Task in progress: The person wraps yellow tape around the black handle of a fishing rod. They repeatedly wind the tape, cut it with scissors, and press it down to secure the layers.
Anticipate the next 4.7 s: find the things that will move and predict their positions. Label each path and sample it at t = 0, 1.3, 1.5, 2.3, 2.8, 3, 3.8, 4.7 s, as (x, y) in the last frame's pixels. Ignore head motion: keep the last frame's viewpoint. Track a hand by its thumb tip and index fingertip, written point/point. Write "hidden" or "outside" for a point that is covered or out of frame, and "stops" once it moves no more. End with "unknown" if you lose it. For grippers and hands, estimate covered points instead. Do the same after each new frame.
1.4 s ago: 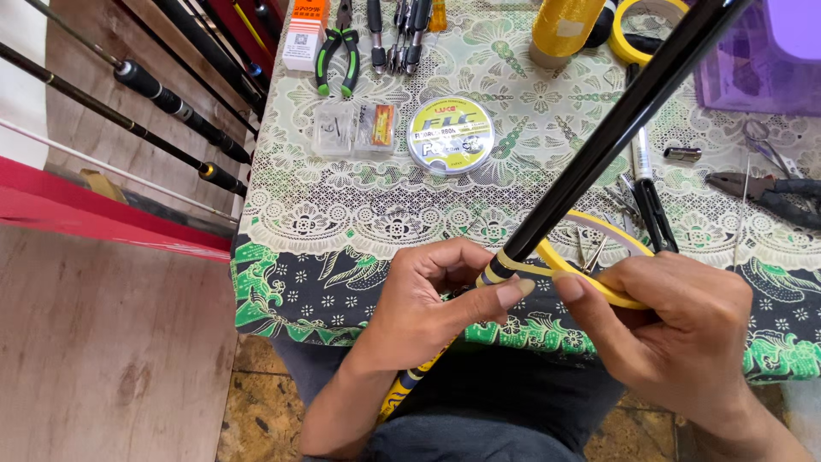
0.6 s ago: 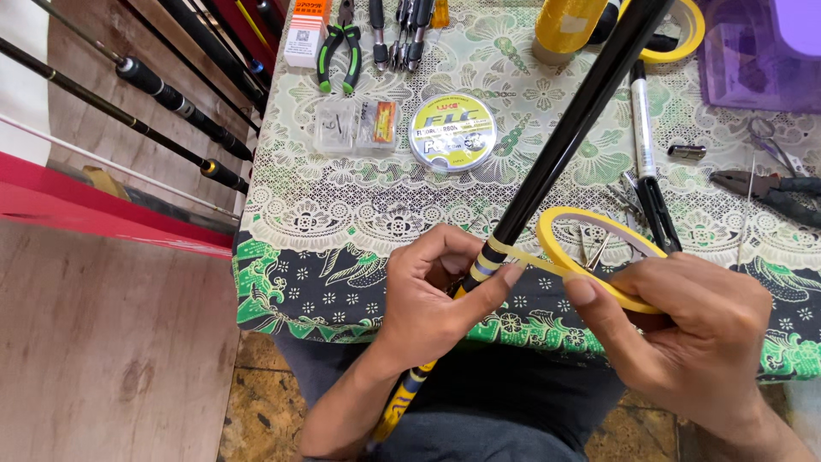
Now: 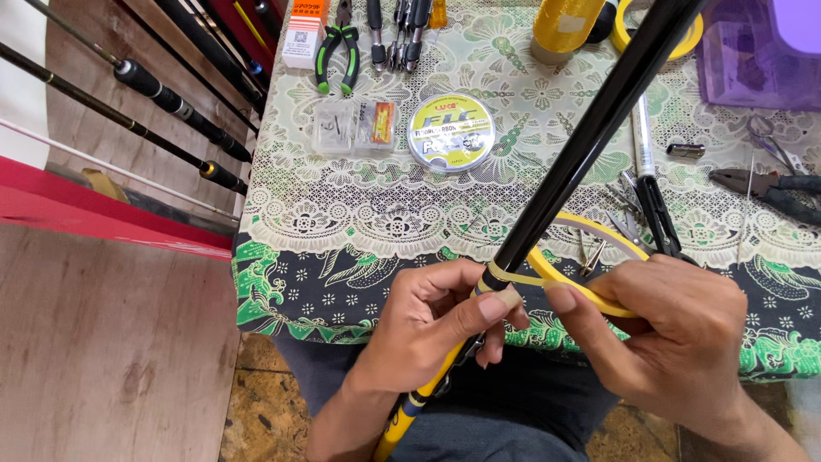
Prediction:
black and yellow telescopic fishing rod: (539, 216) (549, 220) (545, 220) (558, 221) (532, 218) (533, 218) (524, 216) (532, 218)
thin yellow tape roll: (590, 263) (573, 272) (574, 272) (574, 258) (565, 265) (559, 272) (540, 283) (526, 280)
black thread snips: (657, 217) (657, 217) (657, 217) (657, 217) (657, 217) (657, 217) (671, 215) (595, 243)
left hand: (504, 299)/(514, 314) (499, 306)/(529, 276) (496, 279)/(524, 277) (496, 282)/(526, 282) (529, 293)/(520, 294) (534, 283)/(522, 274) (527, 291)/(522, 286) (525, 294)/(519, 294)
right hand: (557, 287)/(598, 327) (543, 290)/(585, 331) (540, 285)/(583, 330) (524, 290)/(611, 322) (551, 290)/(552, 310) (553, 292)/(540, 293) (659, 230)/(677, 202) (546, 279)/(574, 239)

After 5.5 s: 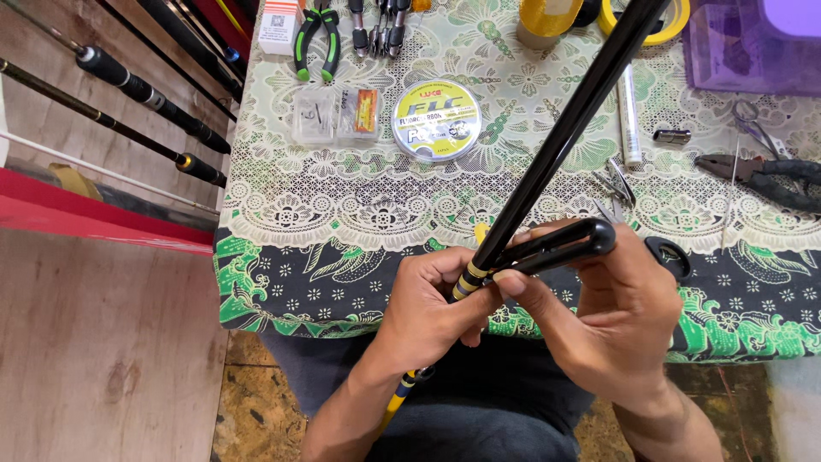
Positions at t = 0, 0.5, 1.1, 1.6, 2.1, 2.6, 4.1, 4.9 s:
black and yellow telescopic fishing rod: (518, 209) (502, 208) (495, 208) (514, 220) (531, 222) (558, 226) (570, 263) (485, 263)
thin yellow tape roll: (494, 250) (509, 273) (505, 280) (553, 214) (575, 217) (621, 184) (605, 226) (566, 262)
black thread snips: (552, 248) (703, 165) (664, 196) stops
left hand: (512, 285)/(501, 288) (503, 280)/(499, 279) (499, 282)/(492, 288) (421, 247)/(491, 222) (416, 231)/(512, 234) (439, 242)/(526, 247) (550, 301)/(532, 230) (510, 268)/(514, 249)
right hand: (508, 276)/(541, 241) (644, 196)/(687, 163) (510, 337)/(496, 277) (491, 280)/(553, 263) (498, 292)/(575, 280) (552, 247)/(612, 239) (553, 269)/(599, 251) (632, 269)/(594, 229)

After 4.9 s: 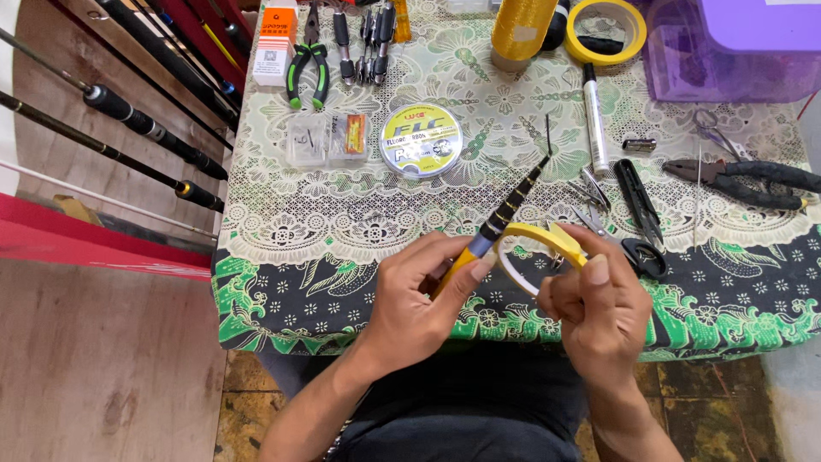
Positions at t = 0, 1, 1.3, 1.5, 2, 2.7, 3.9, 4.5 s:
black and yellow telescopic fishing rod: (464, 263) (456, 270) (460, 272) (466, 274) (479, 261) (484, 254) (487, 252) (474, 248)
thin yellow tape roll: (541, 261) (544, 273) (547, 277) (549, 274) (548, 273) stops
left hand: (487, 266)/(490, 250) (471, 275)/(464, 236) (472, 273)/(463, 240) (477, 275)/(468, 246) (477, 275)/(476, 251) (478, 272)/(479, 250) (483, 270)/(480, 249) (472, 269)/(467, 244)
right hand: (597, 263)/(565, 230) (521, 275)/(505, 275) (499, 277)/(500, 288) (497, 270)/(504, 285) (499, 269)/(507, 289) (500, 266)/(510, 289) (502, 267)/(514, 284) (508, 263)/(504, 235)

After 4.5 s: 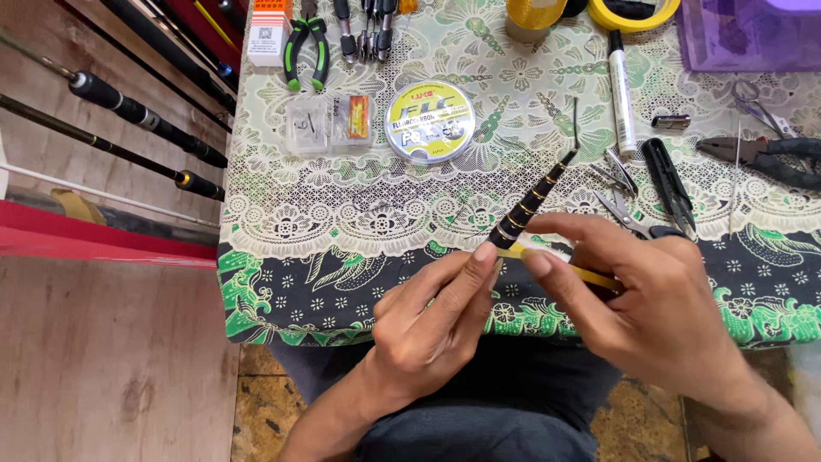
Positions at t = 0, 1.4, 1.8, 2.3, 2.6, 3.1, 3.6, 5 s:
black and yellow telescopic fishing rod: (494, 250) (473, 261) (477, 270) (478, 276) (471, 279) (485, 281) (496, 265) (476, 270)
thin yellow tape roll: (585, 273) (570, 236) (565, 242) (563, 250) (559, 255) (550, 258) (547, 257) (560, 291)
left hand: (490, 272)/(486, 247) (473, 282)/(476, 233) (490, 287)/(486, 291) (496, 295)/(475, 283) (487, 297)/(483, 284) (478, 293)/(502, 307) (494, 279)/(492, 313) (517, 275)/(516, 273)
right hand: (532, 265)/(526, 232) (545, 245)/(594, 300) (544, 255)/(576, 300) (539, 267)/(571, 310) (534, 274)/(565, 315) (528, 278)/(564, 315) (526, 278)/(565, 318) (665, 190)/(699, 155)

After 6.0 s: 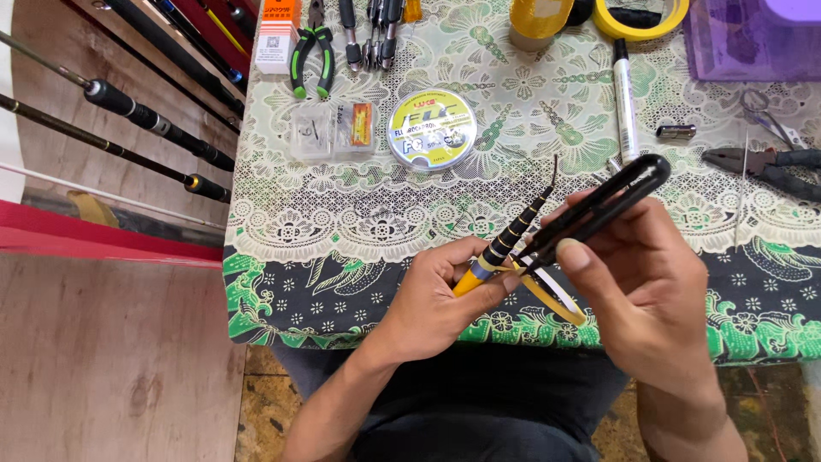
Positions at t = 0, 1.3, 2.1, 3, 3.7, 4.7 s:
black and yellow telescopic fishing rod: (472, 278) (459, 279) (493, 292) (482, 312) (486, 334) (478, 330)
thin yellow tape roll: (552, 290) (539, 270) (610, 237) (585, 238) (638, 239) (654, 234)
black thread snips: (595, 209) (692, 214) stops
left hand: (514, 282)/(514, 276) (502, 287)/(481, 244) (504, 306)/(500, 294) (492, 329)/(484, 308) (429, 398)/(426, 383) (390, 433)/(381, 429)
right hand: (568, 248)/(576, 209) (534, 299)/(523, 310) (555, 287)/(606, 281) (517, 296)/(601, 277) (547, 301)/(655, 283) (548, 306)/(676, 284)

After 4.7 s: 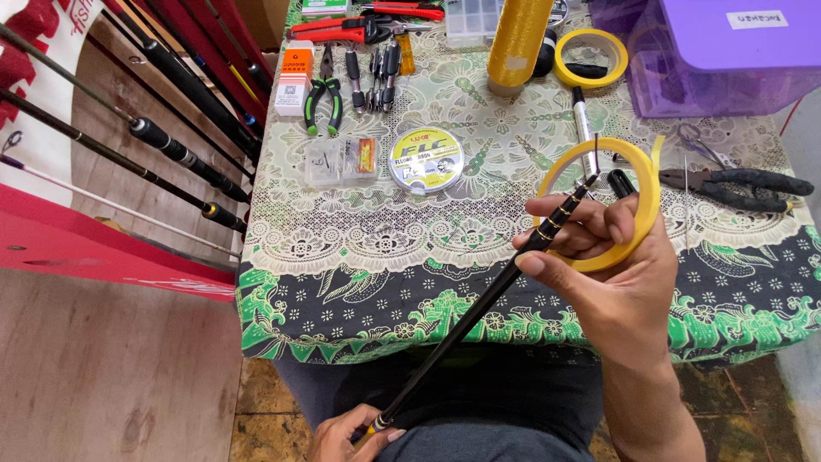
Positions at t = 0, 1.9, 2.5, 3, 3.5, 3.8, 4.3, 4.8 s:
black and yellow telescopic fishing rod: (475, 314) (477, 313) (478, 309) (483, 315) (476, 278) (442, 268) (444, 268) (459, 265)
thin yellow tape roll: (597, 204) (581, 210) (580, 212) (575, 228) (571, 235) (569, 248) (553, 241) (542, 244)
right hand: (528, 267)/(616, 238) (521, 270)/(595, 242) (523, 268)/(593, 242) (514, 285)/(574, 254) (602, 264)/(587, 288) (616, 256)/(577, 268) (594, 254)/(549, 249) (570, 268)/(544, 263)

